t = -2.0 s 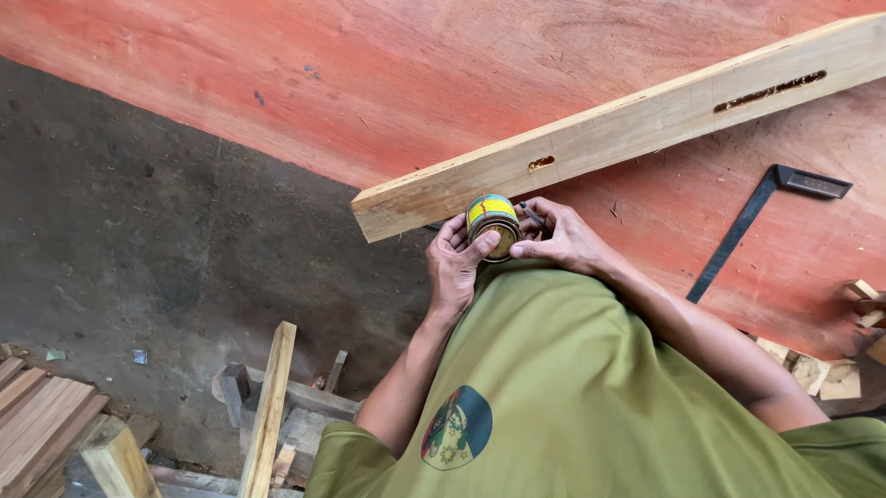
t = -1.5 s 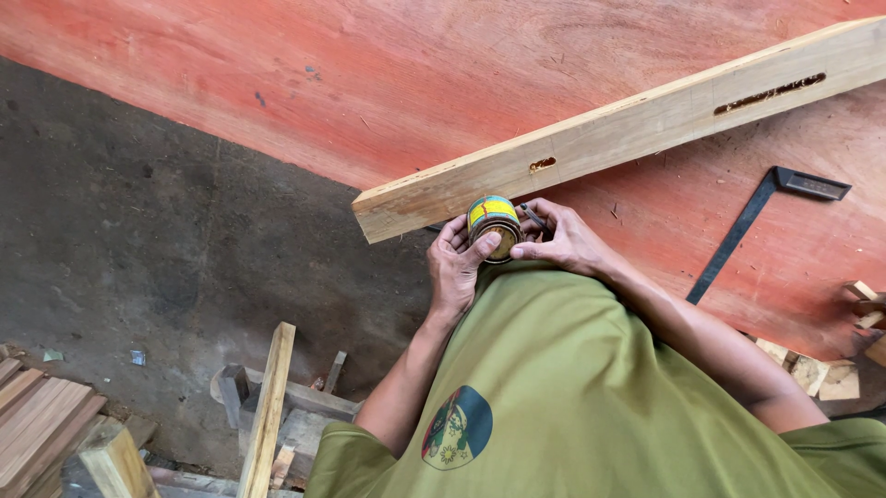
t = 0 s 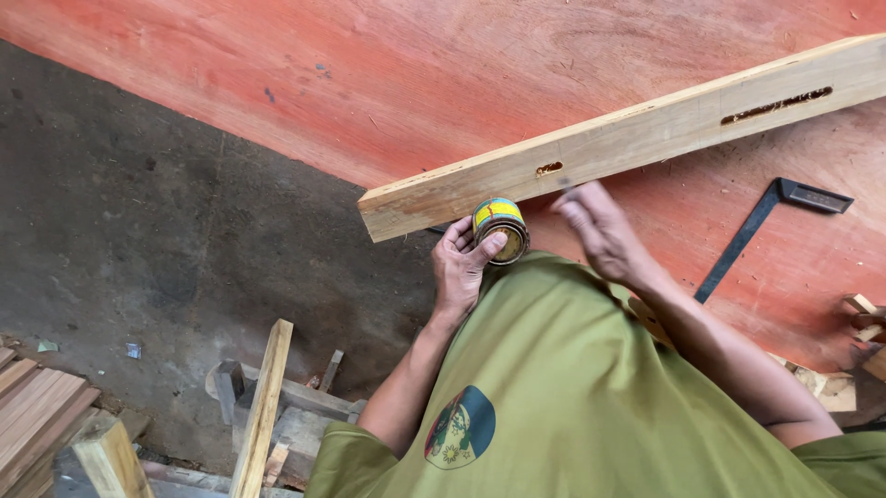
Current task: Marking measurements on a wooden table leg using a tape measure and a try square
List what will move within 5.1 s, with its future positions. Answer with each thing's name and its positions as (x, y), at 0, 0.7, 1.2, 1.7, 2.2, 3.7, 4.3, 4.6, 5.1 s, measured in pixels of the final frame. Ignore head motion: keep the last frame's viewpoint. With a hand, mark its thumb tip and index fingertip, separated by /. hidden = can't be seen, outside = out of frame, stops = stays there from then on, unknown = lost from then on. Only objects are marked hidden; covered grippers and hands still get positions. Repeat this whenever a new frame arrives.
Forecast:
small tin can with yellow label: (500, 231) (500, 231) (498, 232) (496, 231) (570, 224) hidden (785, 282) stops
gray pen: hidden (547, 193) (548, 197) (555, 210) hidden (651, 124) outside outside hidden
pale wooden table leg with mortises: (637, 137) (637, 137) (637, 137) (637, 137) (637, 137) (683, 157) (783, 366) outside outside
left hand: (505, 236)/(479, 214) (504, 235)/(478, 215) (502, 236)/(477, 215) (501, 234)/(477, 215) (589, 255)/(554, 215) (484, 268)/(449, 206) (332, 187)/(392, 181) (596, 423)/(681, 210) outside
right hand: (562, 204)/(554, 201) (520, 193)/(511, 194) (528, 197)/(515, 196) (540, 209)/(528, 207) (563, 276)/(591, 217) (683, 158)/(674, 125) outside outside (691, 482)/outside

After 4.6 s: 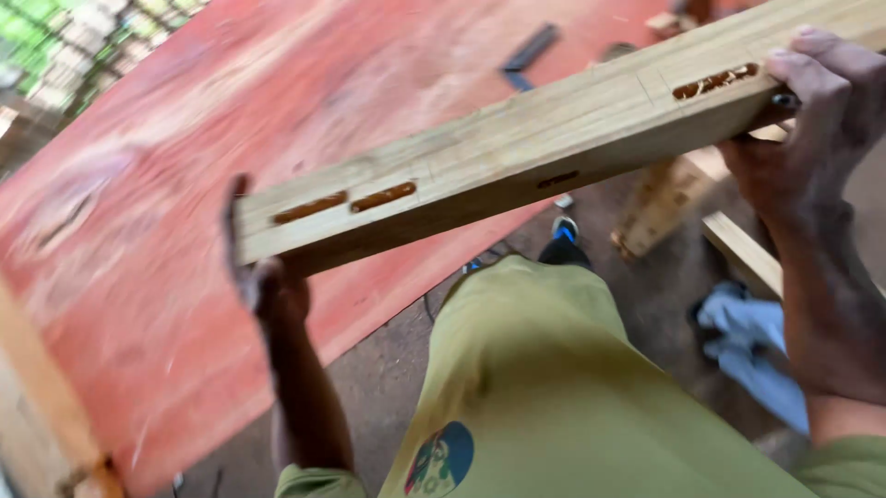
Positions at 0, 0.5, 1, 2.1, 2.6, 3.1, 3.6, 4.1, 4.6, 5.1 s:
gray pen: (782, 101) hidden hidden hidden hidden hidden (272, 259) (382, 211) (330, 225) (388, 189)
pale wooden table leg with mortises: (609, 127) (757, 117) (714, 195) (679, 146) (652, 150) stops
wooden table leg with orange turned end: (42, 380) (42, 380) (42, 380) (42, 380) (42, 380) (42, 380) (1, 393) outside (74, 348) (239, 269)
left hand: (268, 272)/(241, 180) outside (794, 188)/(772, 139) (686, 154)/(674, 130) (605, 178)/(592, 165) (218, 347)/(216, 348) (94, 406)/(54, 419) (59, 412)/(46, 406) (171, 365)/(157, 368) (366, 301)/(334, 314)
right hand: (733, 78)/(775, 63) (759, 227)/(834, 204) (680, 234)/(719, 208) (691, 257)/(712, 238) (679, 220)/(659, 210) outside (281, 281)/(281, 261) (378, 222)/(381, 217) (328, 237)/(330, 231) (406, 193)/(388, 196)

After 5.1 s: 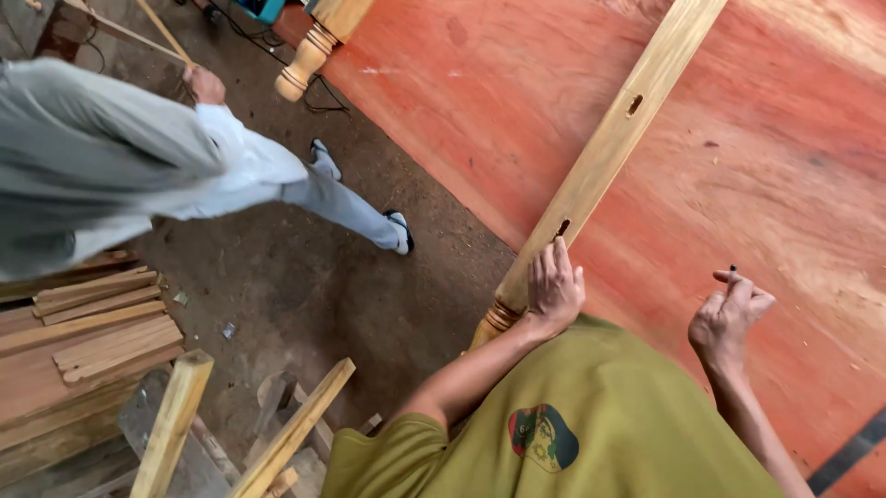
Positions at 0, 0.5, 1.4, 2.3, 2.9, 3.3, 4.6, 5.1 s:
dark metal try square: (851, 450) (851, 450) (851, 450) (851, 450) (876, 409) (869, 322) (557, 188) (552, 189)
gray pen: (731, 279) (737, 294) (797, 328) (784, 310) hidden hidden (769, 275) (716, 270)
wooden table leg with orange turned end: (609, 152) (627, 134) (697, 150) (623, 216) (592, 195) stops
left hand: (578, 268)/(558, 239) (628, 188)/(586, 132) (709, 205)/(700, 136) (614, 251)/(619, 196) (797, 370)/(854, 323) (854, 398)/outside (617, 209)/(622, 199) (611, 210)/(616, 201)
right hand: (729, 300)/(718, 276) (724, 304)/(745, 295) outside (783, 327)/(796, 331) (843, 423)/(846, 437) (842, 385)/(856, 376) (801, 252)/(750, 249) (697, 244)/(707, 240)

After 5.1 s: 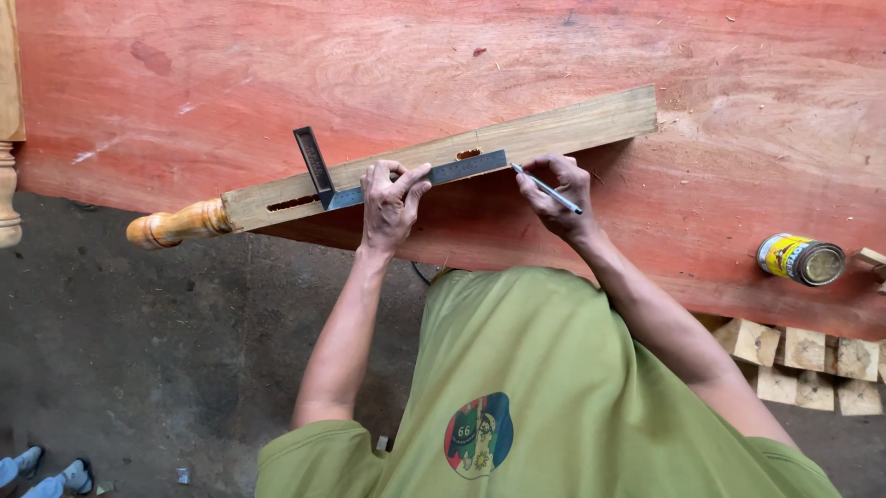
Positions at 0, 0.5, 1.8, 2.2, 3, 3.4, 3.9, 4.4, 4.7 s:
dark metal try square: (363, 195) (362, 195) (363, 196) (362, 196) (362, 195) (419, 148) (496, 160) stops
gray pen: (547, 190) (538, 197) (539, 197) (537, 197) (550, 194) (513, 239) (540, 244) (569, 249) (587, 253)
left hand: (429, 182)/(428, 170) (431, 185)/(429, 170) (431, 185)/(429, 169) (431, 184)/(428, 170) (430, 183)/(429, 168) (496, 184)/(481, 186) (470, 125)/(458, 113) (479, 131)/(462, 119) (479, 135)/(465, 123)
right hand: (519, 172)/(525, 164) (512, 179)/(515, 178) (517, 177)/(522, 182) (515, 177)/(521, 182) (524, 172)/(529, 177) (508, 221)/(520, 225) (545, 234)/(551, 252) (622, 271)/(611, 275) (580, 245)/(586, 247)

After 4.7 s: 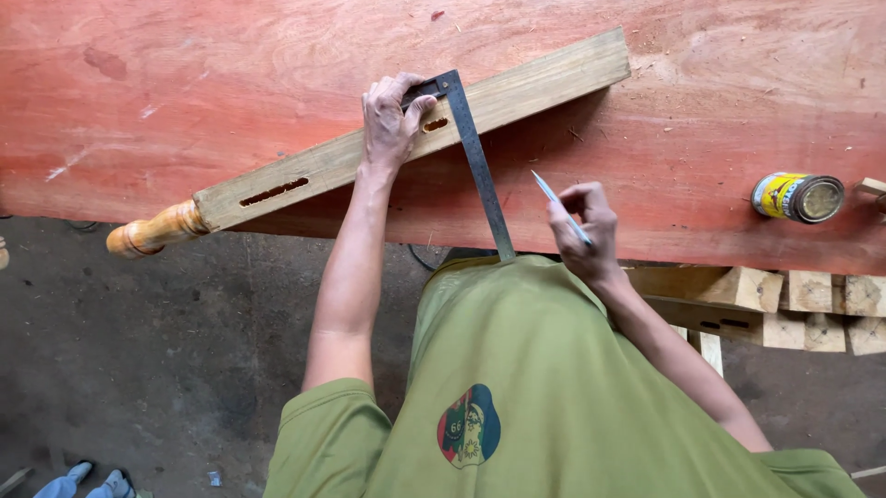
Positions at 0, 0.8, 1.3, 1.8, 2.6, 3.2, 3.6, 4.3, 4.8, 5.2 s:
dark metal try square: (467, 129) (465, 129) (464, 128) (464, 128) (478, 84) (599, 96) (503, 88) (491, 80) stops
gray pen: (562, 208) (506, 165) (505, 164) (499, 157) hidden hidden (550, 149) (585, 100) (525, 80) (523, 77)
wooden table leg with orange turned end: (385, 144) (385, 144) (385, 144) (385, 144) (385, 144) (442, 170) (439, 136) (448, 100) stops
left hand: (438, 96)/(424, 87) (436, 97)/(423, 85) (437, 96)/(423, 86) (436, 96)/(422, 88) (439, 105)/(372, 34) (460, 159)/(441, 121) (430, 94)/(402, 51) (452, 85)/(443, 63) stops
right hand: (555, 201)/(562, 202) (505, 163)/(502, 159) (502, 161)/(499, 159) (494, 153)/(497, 158) (497, 137)/(494, 147) (611, 143)/(592, 167) (535, 122)/(529, 147) (609, 76)/(589, 106) (520, 82)/(528, 82) (518, 80)/(522, 81)

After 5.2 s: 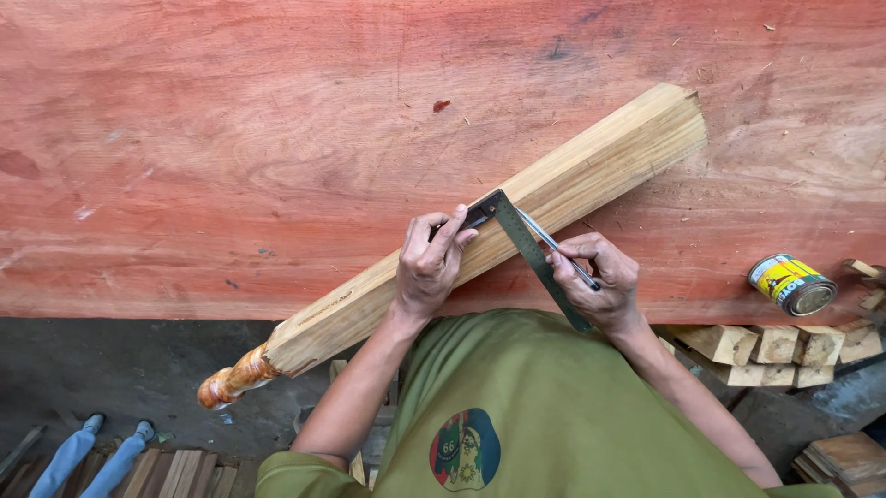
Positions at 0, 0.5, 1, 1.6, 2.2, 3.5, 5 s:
dark metal try square: (521, 234) (520, 233) (519, 236) (532, 233) (831, 300) outside (624, 286)
gray pen: (558, 249) (556, 248) (568, 266) hidden hidden (876, 436) (778, 268)
wooden table leg with orange turned end: (468, 238) (468, 238) (468, 238) (455, 279) (465, 303) (500, 346) (528, 354)
left hand: (472, 232)/(465, 208) (473, 232)/(464, 209) (474, 232)/(464, 210) (486, 270)/(407, 201) (465, 315)/(443, 286) (777, 315)/(757, 248) (611, 290)/(617, 278)
right hand: (552, 251)/(557, 253) (552, 249)/(557, 251) (564, 267)/(567, 269) (558, 276)/(549, 291) (798, 354)/(780, 331) (846, 404)/(869, 393) (745, 257)/(759, 246)

